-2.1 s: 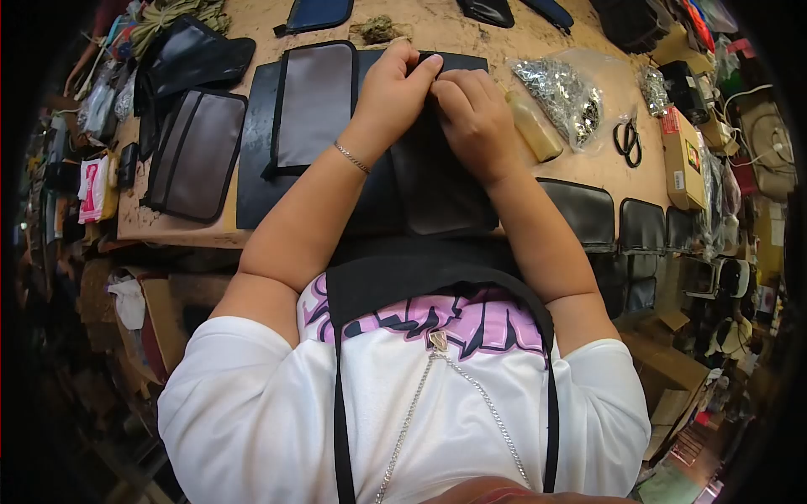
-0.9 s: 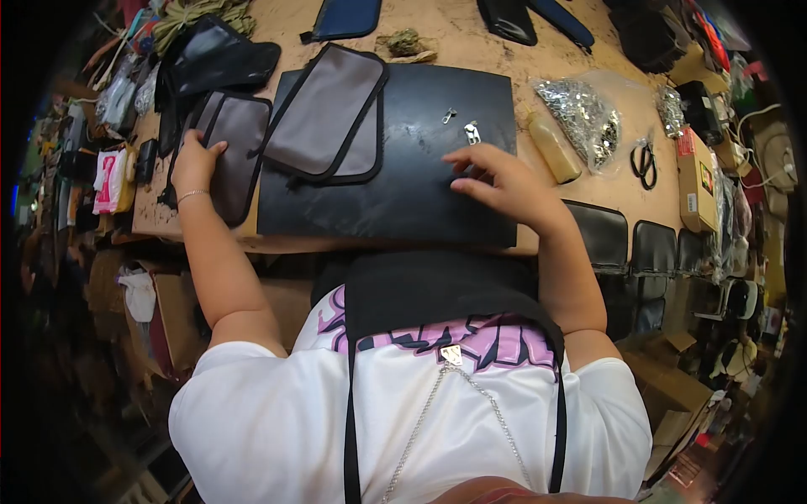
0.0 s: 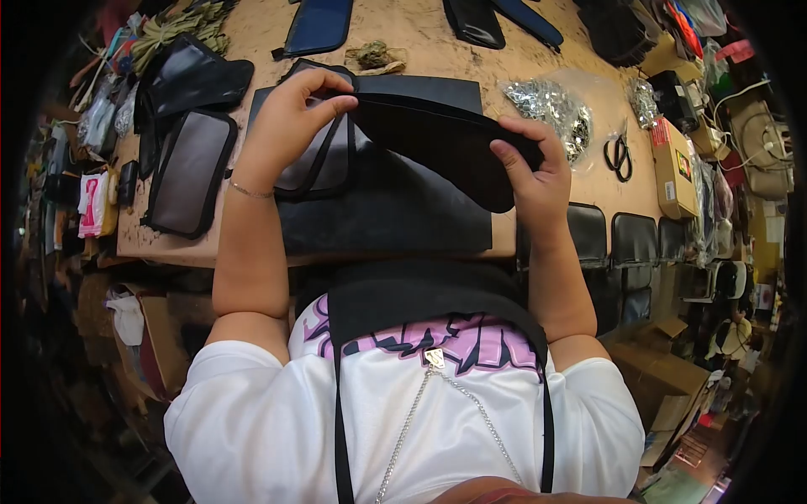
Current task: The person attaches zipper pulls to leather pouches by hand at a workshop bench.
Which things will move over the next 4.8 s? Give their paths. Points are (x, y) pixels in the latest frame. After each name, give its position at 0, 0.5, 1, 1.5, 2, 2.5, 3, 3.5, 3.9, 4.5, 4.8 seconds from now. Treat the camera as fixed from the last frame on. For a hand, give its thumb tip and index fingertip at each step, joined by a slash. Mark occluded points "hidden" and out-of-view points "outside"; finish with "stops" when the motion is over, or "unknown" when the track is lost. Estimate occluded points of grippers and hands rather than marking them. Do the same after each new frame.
brown leather zip pouch: (448, 142) (431, 177) (466, 188) (475, 195) (401, 160) (391, 196) (399, 208) (402, 209) (408, 211) (402, 208) (401, 210)
silver zipper pull: (443, 144) (443, 144) (443, 144) (443, 144) (443, 144) (428, 137) (432, 104) (435, 101) (438, 113) (412, 102) (411, 107)
left hand: (351, 104)/(345, 94) (410, 77)/(417, 73) (432, 80)/(439, 78) (443, 88)/(445, 85) (370, 45)/(378, 49) (393, 81)/(394, 81) (418, 101)/(420, 88) (419, 101)/(405, 92) (426, 110)/(409, 107) (397, 96)/(408, 79) (394, 102)/(408, 88)
right hand: (492, 147)/(502, 126) (436, 219)/(450, 182) (449, 107)/(459, 91) (460, 99)/(472, 89) (420, 234)/(420, 179) (432, 139)/(431, 131) (442, 117)/(438, 101) (445, 106)/(445, 94) (450, 113)/(447, 98) (428, 105)/(423, 96) (418, 109)/(415, 105)

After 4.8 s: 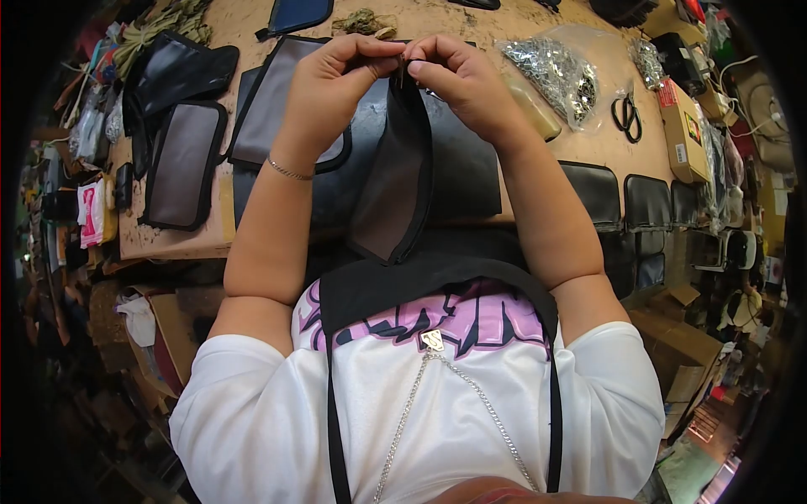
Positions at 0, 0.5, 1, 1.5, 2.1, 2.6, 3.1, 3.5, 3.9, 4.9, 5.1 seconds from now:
silver zipper pull: (402, 68) (400, 69) (394, 82) (403, 72) (398, 75) (397, 78) (393, 83) (384, 75) (391, 82) (400, 80) (400, 79)
left hand: (382, 63)/(397, 46) (382, 64)/(395, 50) (378, 78)/(395, 61) (391, 73)/(394, 53) (381, 74)/(366, 66) (385, 74)/(354, 83) (383, 73)/(367, 70) (375, 86)/(377, 60) (373, 86)/(387, 64) (388, 80)/(378, 63) (391, 82)/(383, 76)
right hand: (409, 68)/(406, 64) (406, 72)/(412, 60) (408, 80)/(422, 57) (413, 77)/(428, 56) (411, 77)/(406, 53) (410, 77)/(404, 61) (402, 80)/(399, 70) (394, 85)/(402, 62) (400, 86)/(415, 66) (412, 81)/(404, 60) (412, 80)/(406, 60)

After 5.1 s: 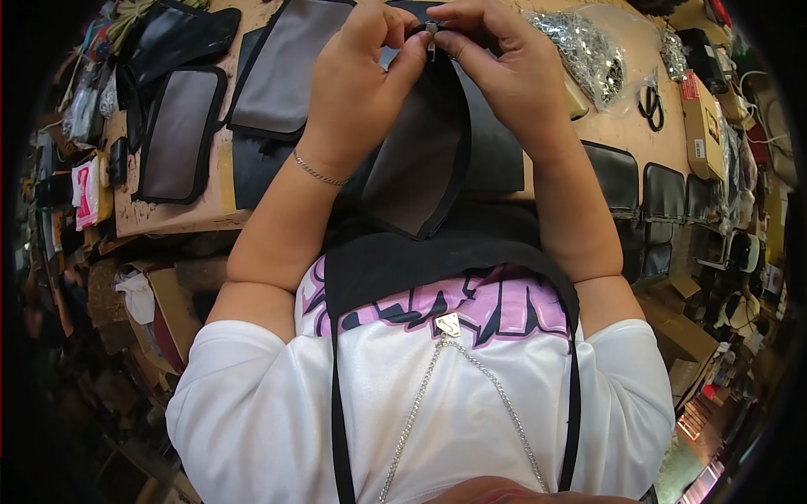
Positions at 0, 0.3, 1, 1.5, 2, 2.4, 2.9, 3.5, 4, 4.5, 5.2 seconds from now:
brown leather zip pouch: (421, 146) (421, 148) (423, 147) (424, 148) (425, 150) (424, 150) (424, 147) (421, 153) (424, 152) (417, 147) (476, 131)
silver zipper pull: (431, 37) (434, 35) (437, 34) (439, 32) (441, 35) (439, 39) (426, 37) hidden hidden hidden (462, 2)
left hand: (420, 39)/(411, 32) (430, 43)/(407, 33) (436, 40)/(423, 28) (433, 40)/(423, 30) (433, 41)/(418, 38) (428, 39)/(402, 48) (415, 33)/(412, 19) (413, 48)/(421, 42) (426, 33)/(435, 26) (411, 35)/(410, 33) outside
right hand: (444, 39)/(438, 16) (446, 40)/(438, 21) (450, 37)/(442, 17) (451, 39)/(443, 18) (450, 41)/(444, 25) (453, 39)/(449, 26) (437, 49)/(445, 24) (415, 57)/(411, 41) (420, 68)/(425, 42) (433, 47)/(461, 43) (476, 51)/(475, 47)

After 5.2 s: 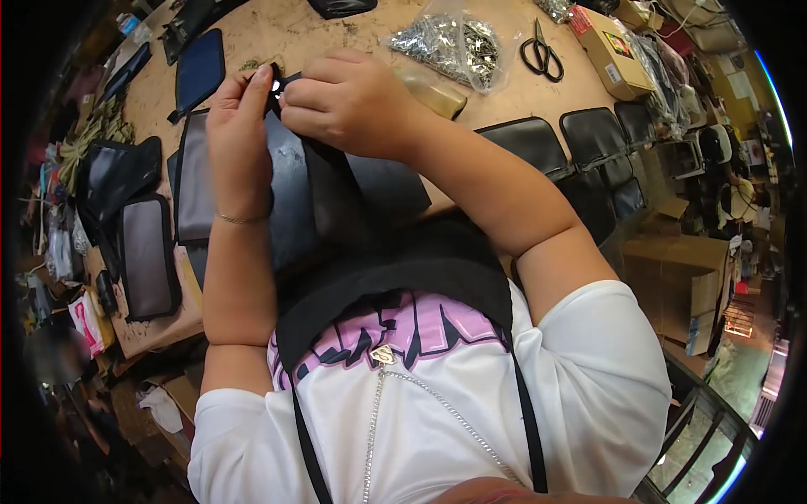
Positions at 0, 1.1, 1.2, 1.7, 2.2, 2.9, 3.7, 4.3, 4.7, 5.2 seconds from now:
brown leather zip pouch: (334, 183) (381, 157) (361, 174) (349, 216) (349, 207) (364, 228) (265, 224) (317, 267) (312, 273) (293, 243)
black scissors: (541, 54) (541, 54) (541, 54) (541, 54) (541, 54) (541, 54) (541, 54) (499, 103) (425, 206) (521, 85)
silver zipper pull: (276, 87) (358, 165) (365, 172) (359, 247) (356, 241) hidden hidden (269, 314) (269, 316) hidden
left hand: (262, 69)/(272, 72) (332, 99)/(339, 104) (344, 173)/(338, 182) (348, 271)/(327, 278) (341, 261)/(326, 258) (308, 276)/(289, 286) (288, 95)/(281, 121) (354, 194)/(338, 206) (348, 192)/(345, 203) (291, 150)/(303, 161)
right hand: (303, 121)/(299, 118) (376, 115)/(380, 109) (380, 174)/(383, 165) (373, 239)/(377, 233) (367, 236)/(371, 224) (418, 182)/(415, 175) (536, 36)/(550, 38) (499, 113)/(472, 121) (435, 257)/(438, 217) (507, 87)/(500, 92)

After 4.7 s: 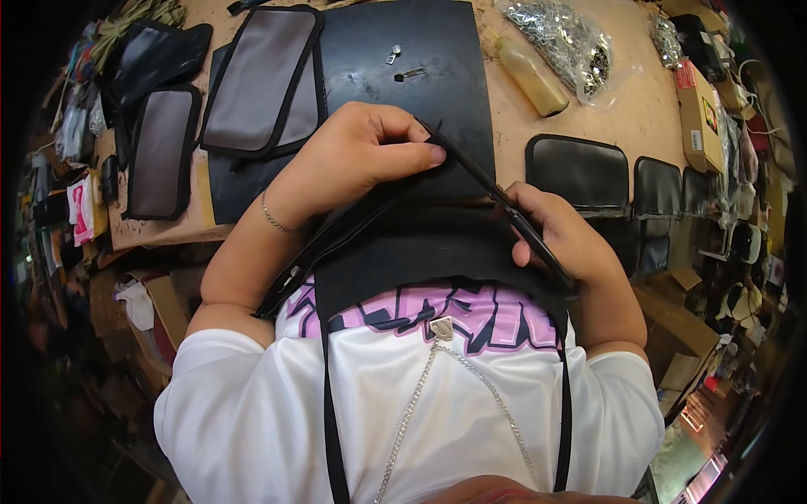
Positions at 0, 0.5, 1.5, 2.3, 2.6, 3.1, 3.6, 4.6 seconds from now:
brown leather zip pouch: (351, 227) (339, 188) (249, 62) (270, 74) (209, 49) (218, 131) stops
brown leather zip pouch: (163, 152) (163, 152) (163, 152) (135, 150) hidden (426, 154) (415, 154) (403, 121)
black scissors: (504, 204) (636, 124) (644, 101) stops
left hand: (434, 159)/(424, 169) (385, 86)/(394, 103) (146, 28)/(159, 9) (109, 138)/(108, 141) unknown
right hand: (497, 262)/(507, 217) (621, 117)/(610, 117) (422, 107)/(419, 75) (291, 120)/(280, 102) outside (432, 137)/(399, 90) (421, 148)/(423, 81) (446, 139)/(424, 112)

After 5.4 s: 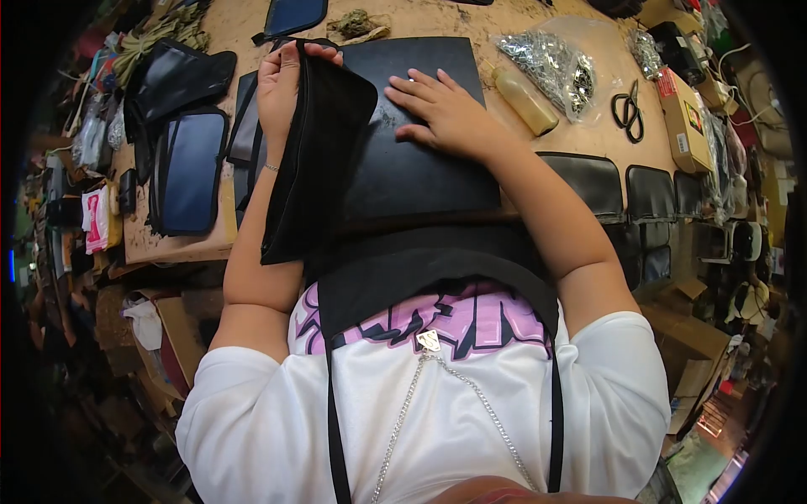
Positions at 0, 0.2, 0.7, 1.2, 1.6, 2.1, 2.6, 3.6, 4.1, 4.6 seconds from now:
brown leather zip pouch: (315, 151) (345, 150) (385, 150) (376, 145) (378, 150) (379, 150) (376, 150) (372, 150) (372, 154) (369, 157)
silver zipper pull: hidden hidden (443, 77) (370, 47) (358, 46) (364, 41) (361, 44) (336, 52) (334, 58) (327, 68)
left hand: (284, 48)/(300, 49) (309, 36)/(319, 40) (366, 46)/(364, 36) (356, 45)/(361, 34) (357, 40)/(353, 25) (363, 45)/(333, 36) (360, 44)/(328, 40) (326, 48)/(334, 29) (329, 54)/(332, 37) (326, 58)/(333, 39)
right hand: (400, 131)/(390, 90) (439, 96)/(431, 73) (447, 74)/(445, 68) (384, 43)/(378, 30) (379, 39)/(379, 32) (383, 36)/(381, 27) (380, 36)/(376, 29) (352, 47)/(344, 47) (345, 47)/(352, 50) (345, 61)/(350, 61)

